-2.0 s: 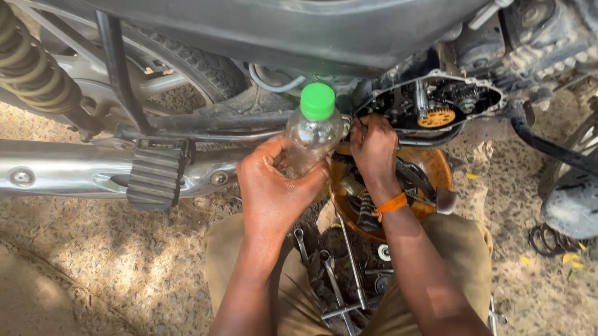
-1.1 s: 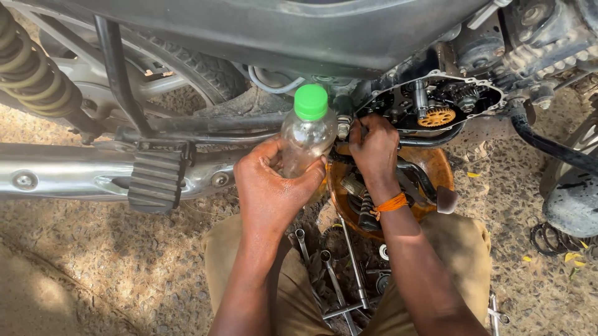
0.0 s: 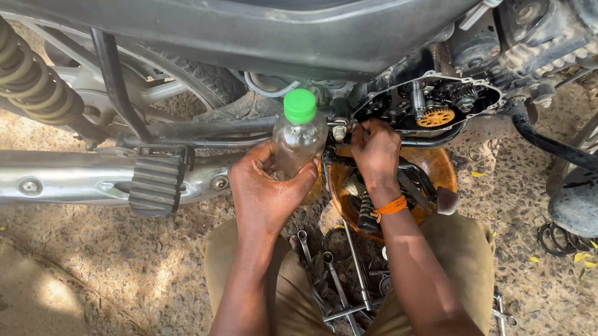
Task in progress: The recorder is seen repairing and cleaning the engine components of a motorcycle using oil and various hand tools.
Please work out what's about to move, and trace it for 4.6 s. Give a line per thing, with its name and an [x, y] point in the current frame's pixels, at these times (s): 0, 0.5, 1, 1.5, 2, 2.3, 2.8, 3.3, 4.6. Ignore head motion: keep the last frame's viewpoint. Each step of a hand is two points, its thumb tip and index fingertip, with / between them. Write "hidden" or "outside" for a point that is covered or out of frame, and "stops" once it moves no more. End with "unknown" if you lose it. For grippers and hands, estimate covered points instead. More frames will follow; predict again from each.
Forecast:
clear plastic bottle with green cap: [300, 142] [302, 142] [304, 142] [304, 139] [309, 139] [309, 140] [313, 139] [322, 136] [337, 135]
thin dark hacksaw blade: [404, 177] [404, 182] [402, 180] [410, 172] [405, 170] [402, 173] [402, 172] [407, 171] [465, 169]
left hand: [310, 163]/[298, 141] [314, 162]/[300, 142] [312, 162]/[301, 141] [315, 161]/[302, 140] [318, 161]/[305, 137] [321, 163]/[306, 140] [320, 164]/[309, 141] [329, 159]/[313, 142] [346, 148]/[337, 132]
right hand: [360, 125]/[361, 127] [359, 123]/[360, 126] [357, 120]/[358, 122] [358, 131]/[361, 129] [359, 128]/[360, 125] [354, 128]/[357, 124] [354, 128]/[358, 122] [359, 125]/[362, 124] [410, 139]/[405, 130]

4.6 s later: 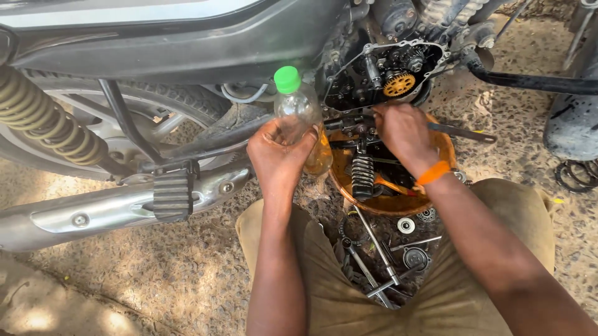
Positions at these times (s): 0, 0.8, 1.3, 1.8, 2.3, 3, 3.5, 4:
clear plastic bottle with green cap: [301, 121] [294, 122] [291, 120] [292, 121] [287, 123] [290, 122] [282, 124] [283, 124]
thin dark hacksaw blade: [437, 128] [416, 134] [417, 133] [410, 132] [414, 136] [409, 133] [401, 132] [397, 141]
left hand: [311, 130]/[301, 120] [305, 137]/[295, 121] [302, 137]/[293, 119] [302, 141]/[292, 122] [299, 141]/[288, 120] [302, 143]/[290, 124] [293, 144]/[281, 126] [294, 141]/[283, 124]
right hand: [381, 114]/[375, 108] [355, 115]/[360, 115] [359, 115]/[361, 113] [352, 114]/[357, 112] [354, 114]/[360, 115] [350, 118]/[354, 116] [343, 117]/[347, 112] [339, 115]/[344, 112]

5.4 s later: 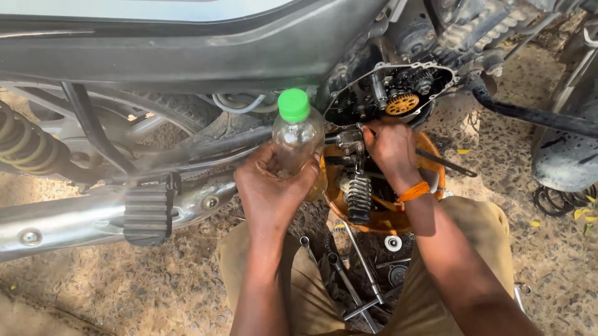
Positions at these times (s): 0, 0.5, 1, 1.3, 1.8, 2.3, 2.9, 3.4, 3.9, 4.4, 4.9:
clear plastic bottle with green cap: [299, 142] [314, 136] [328, 136] [332, 134] [338, 131] [409, 151] [419, 212] [297, 179] [264, 157] stops
thin dark hacksaw blade: [424, 154] [428, 156] [499, 174] [509, 195] [505, 211] [489, 233] [493, 208] stops
left hand: [309, 159]/[300, 144] [324, 157]/[312, 137] [336, 154]/[326, 133] [337, 150]/[331, 134] [344, 143]/[337, 131] [412, 158]/[405, 141] [426, 226]/[426, 206] [297, 196]/[293, 169] [275, 167]/[260, 152] [275, 170]/[264, 149] [276, 171]/[264, 153]
right hand: [360, 128]/[364, 125] [371, 127]/[378, 128] [444, 116]/[448, 116] [469, 103]/[471, 104] [446, 140]/[448, 141] [489, 192]/[495, 185] [445, 196]/[418, 194] [358, 150]/[348, 148] [329, 120]/[333, 112] [326, 122]/[330, 117] [329, 121]/[331, 118]

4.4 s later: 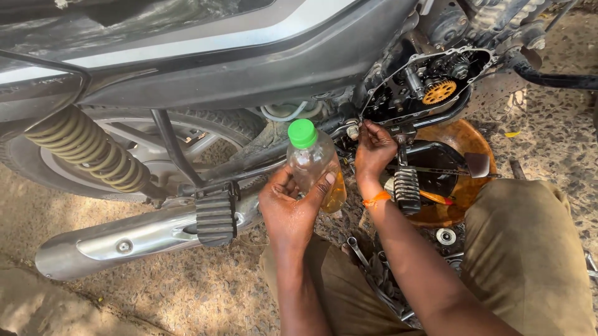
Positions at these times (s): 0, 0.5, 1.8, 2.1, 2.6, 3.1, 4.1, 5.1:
clear plastic bottle with green cap: [316, 167] [316, 171] outside outside [566, 154] [576, 151] [536, 165] [513, 174]
left hand: [328, 177]/[314, 159] [328, 178]/[313, 163] [443, 158]/[420, 145] [440, 154]/[420, 144] [417, 146]/[400, 136] [393, 141]/[389, 131] [378, 141]/[378, 130] [365, 145]/[366, 131]
right hand: [361, 127]/[364, 121] [363, 125]/[365, 122] outside outside [539, 157]/outside [555, 157]/outside [510, 176]/[561, 169] [481, 178]/[569, 174]

